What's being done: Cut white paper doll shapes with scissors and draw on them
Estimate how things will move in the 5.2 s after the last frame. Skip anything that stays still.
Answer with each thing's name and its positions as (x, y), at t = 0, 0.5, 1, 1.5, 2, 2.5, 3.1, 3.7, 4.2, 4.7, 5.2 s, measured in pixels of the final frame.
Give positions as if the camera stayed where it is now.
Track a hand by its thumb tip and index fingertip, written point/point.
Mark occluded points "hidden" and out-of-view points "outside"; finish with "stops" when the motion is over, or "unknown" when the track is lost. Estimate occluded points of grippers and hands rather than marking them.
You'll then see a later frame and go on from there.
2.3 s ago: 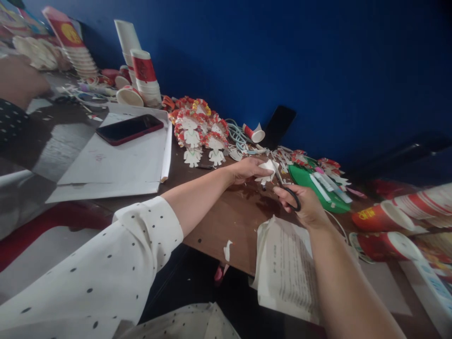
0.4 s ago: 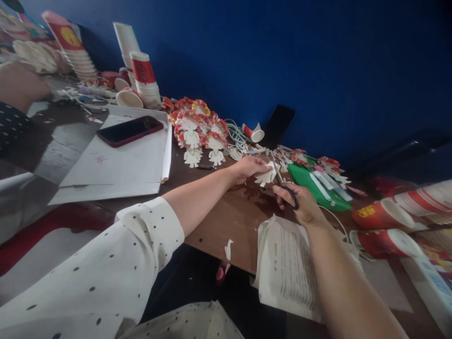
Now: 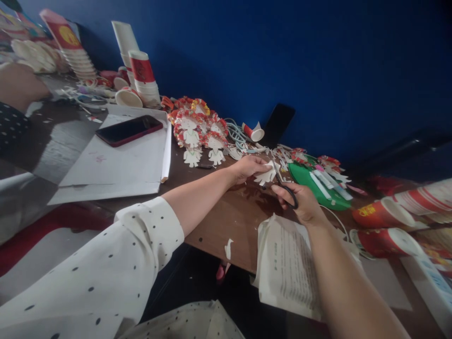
white paper doll cutout: (268, 171) (268, 171) (269, 171) (270, 174) (272, 174) (274, 173) stops
left hand: (272, 167)/(268, 168) (273, 166)/(269, 168) (273, 167)/(270, 169) (274, 168)/(271, 170) (274, 166)/(270, 173) (276, 166)/(273, 175) stops

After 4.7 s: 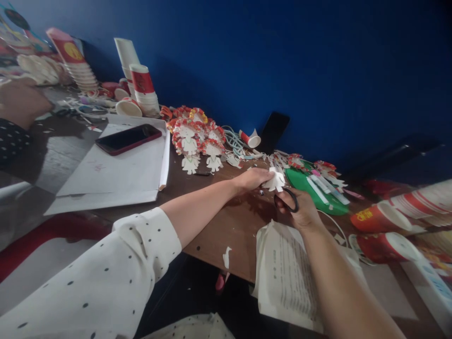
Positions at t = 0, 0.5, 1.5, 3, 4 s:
black-handled scissors: (284, 190) (283, 190) (289, 184) (293, 181) (273, 190)
white paper doll cutout: (275, 180) (274, 179) (270, 178) (272, 178) (264, 170)
left hand: (276, 173)/(271, 184) (274, 171)/(271, 182) (279, 178)/(272, 177) (278, 177)/(272, 177) (271, 168)/(266, 170)
right hand: (275, 191)/(276, 196) (270, 190)/(274, 196) (275, 184)/(275, 179) (278, 183)/(280, 177) (270, 185)/(266, 191)

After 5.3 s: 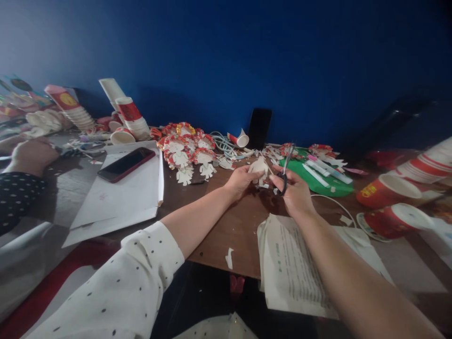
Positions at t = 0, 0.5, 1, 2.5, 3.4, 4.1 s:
black-handled scissors: (285, 171) (285, 172) (287, 170) (273, 177) (270, 178) (285, 175)
white paper doll cutout: (260, 169) (263, 172) (263, 171) (253, 164) stops
left hand: (267, 171)/(263, 169) (270, 174)/(266, 172) (268, 176)/(267, 172) (259, 168)/(256, 166) (251, 162)/(250, 167) (252, 160)/(251, 164)
right hand: (269, 175)/(272, 167) (271, 176)/(271, 169) (272, 175)/(273, 168) (282, 185)/(274, 171) (278, 188)/(271, 176) (274, 177)/(277, 169)

